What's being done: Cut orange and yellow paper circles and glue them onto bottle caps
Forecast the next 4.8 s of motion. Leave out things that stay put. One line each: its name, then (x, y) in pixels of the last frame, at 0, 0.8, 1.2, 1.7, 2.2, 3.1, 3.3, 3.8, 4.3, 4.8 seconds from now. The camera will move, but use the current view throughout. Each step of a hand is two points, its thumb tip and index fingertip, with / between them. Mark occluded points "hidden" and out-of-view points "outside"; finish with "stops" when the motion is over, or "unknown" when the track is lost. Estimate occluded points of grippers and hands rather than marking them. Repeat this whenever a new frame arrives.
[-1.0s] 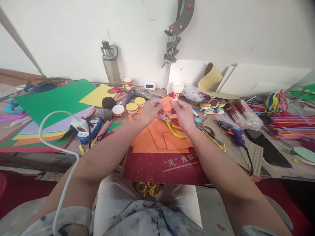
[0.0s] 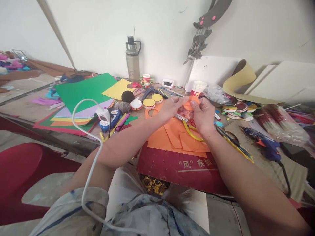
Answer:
orange paper circle: (191, 103) (187, 106) (186, 104) (187, 105) (186, 107) (190, 105) (191, 105) (187, 105) (198, 101) (193, 105)
left hand: (193, 97)/(185, 105) (196, 106)/(186, 109) (197, 103)/(186, 109) (196, 108)/(183, 111) (187, 94)/(186, 98) (197, 99)/(186, 108) (197, 99)/(185, 107) (199, 102)/(188, 108) (168, 73)/(171, 91) (143, 67)/(148, 75)

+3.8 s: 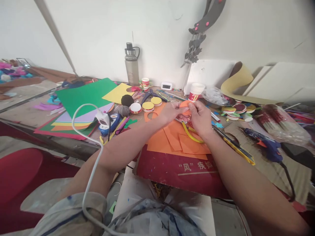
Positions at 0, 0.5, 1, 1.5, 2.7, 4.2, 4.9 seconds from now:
orange paper circle: (185, 108) (196, 103) (192, 107) (189, 108) (187, 109) hidden hidden
red cup ring with yellow base: (135, 109) (135, 109) (135, 109) (135, 109) (154, 96) (182, 104) (178, 109)
white round cap: hidden hidden hidden hidden (152, 95) (178, 104) (178, 106)
left hand: (197, 104)/(187, 111) (166, 77)/(169, 94) (141, 72)/(146, 79) (147, 86)/(144, 85) (156, 97)/(155, 94) (182, 110)/(181, 100) (183, 113)/(182, 103)
right hand: (189, 101)/(191, 112) (199, 96)/(198, 106) (192, 97)/(194, 103) (190, 103)/(192, 103) (187, 104)/(188, 104) (180, 107)/(178, 109) (180, 111)/(179, 112)

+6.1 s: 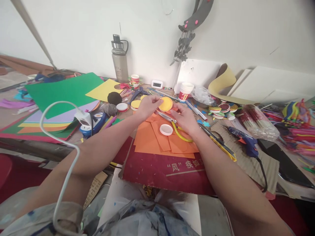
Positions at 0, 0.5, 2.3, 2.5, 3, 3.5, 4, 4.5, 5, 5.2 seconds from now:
red cup ring with yellow base: (165, 104) (171, 106) (172, 107) (171, 108) (175, 103) (172, 104) (171, 106) (170, 104) (167, 107) (168, 108)
left hand: (167, 99)/(162, 103) (171, 99)/(169, 103) (173, 106)/(169, 107) (172, 96)/(172, 107) (174, 101)/(175, 105) (175, 112)/(174, 98) (175, 117)/(174, 101) (173, 104)/(173, 101) (168, 92)/(174, 108) (170, 96)/(173, 109)
right hand: (170, 110)/(169, 109) (171, 108)/(173, 102) (168, 108)/(174, 108) (167, 106)/(173, 108) (171, 103)/(176, 105) (170, 104)/(173, 104) (173, 105)/(170, 103) (172, 102)/(174, 104) (173, 108)/(168, 102) (172, 109)/(168, 104)

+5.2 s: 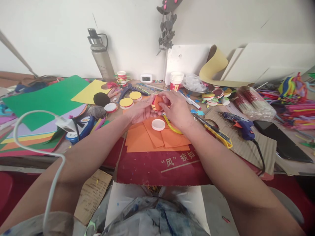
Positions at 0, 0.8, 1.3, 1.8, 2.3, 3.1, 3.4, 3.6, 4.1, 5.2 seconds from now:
left hand: (156, 89)/(162, 103) (156, 88)/(166, 102) (161, 93)/(165, 106) (155, 87)/(165, 103) (157, 88)/(162, 100) (161, 101)/(157, 103) (156, 89)/(159, 99) (153, 86)/(161, 96) (151, 85)/(159, 95) unknown
right hand: (162, 103)/(156, 98) (163, 100)/(160, 100) (164, 101)/(161, 102) (163, 100)/(160, 100) (158, 106)/(156, 99) (163, 103)/(163, 103) (160, 102)/(164, 98) (161, 102)/(166, 98) (152, 108)/(158, 93) (150, 114)/(154, 102)

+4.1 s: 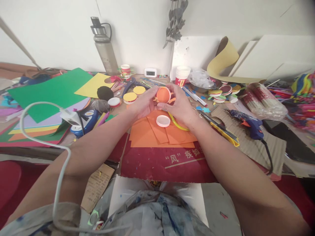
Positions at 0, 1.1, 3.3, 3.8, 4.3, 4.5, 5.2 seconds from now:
orange paper circle: (163, 95) (159, 102) (117, 113) stops
red cup ring with yellow base: (163, 95) (158, 103) (118, 114) stops
yellow paper sheet: (94, 86) (94, 86) (101, 39) (155, 60) (149, 67) (144, 70) (147, 72)
yellow-handled scissors: (176, 123) (176, 123) (176, 123) (176, 123) (176, 123) (174, 116) (179, 100)
right hand: (156, 103)/(163, 88) (154, 109)/(159, 97) (110, 52)/(114, 53) (152, 70)/(172, 75) (170, 98)/(169, 100) (179, 115)/(179, 111) (182, 102)/(183, 96)

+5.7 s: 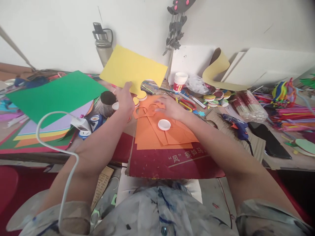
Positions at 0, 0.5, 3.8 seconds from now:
white round cap: (164, 125) (164, 125) (173, 120)
yellow paper sheet: (133, 69) (133, 68) (162, 110)
left hand: (132, 80)/(128, 81) (131, 80)/(129, 81) (156, 106)/(148, 103)
right hand: (156, 111)/(154, 106) (151, 114)/(150, 110) (170, 127)/(168, 116)

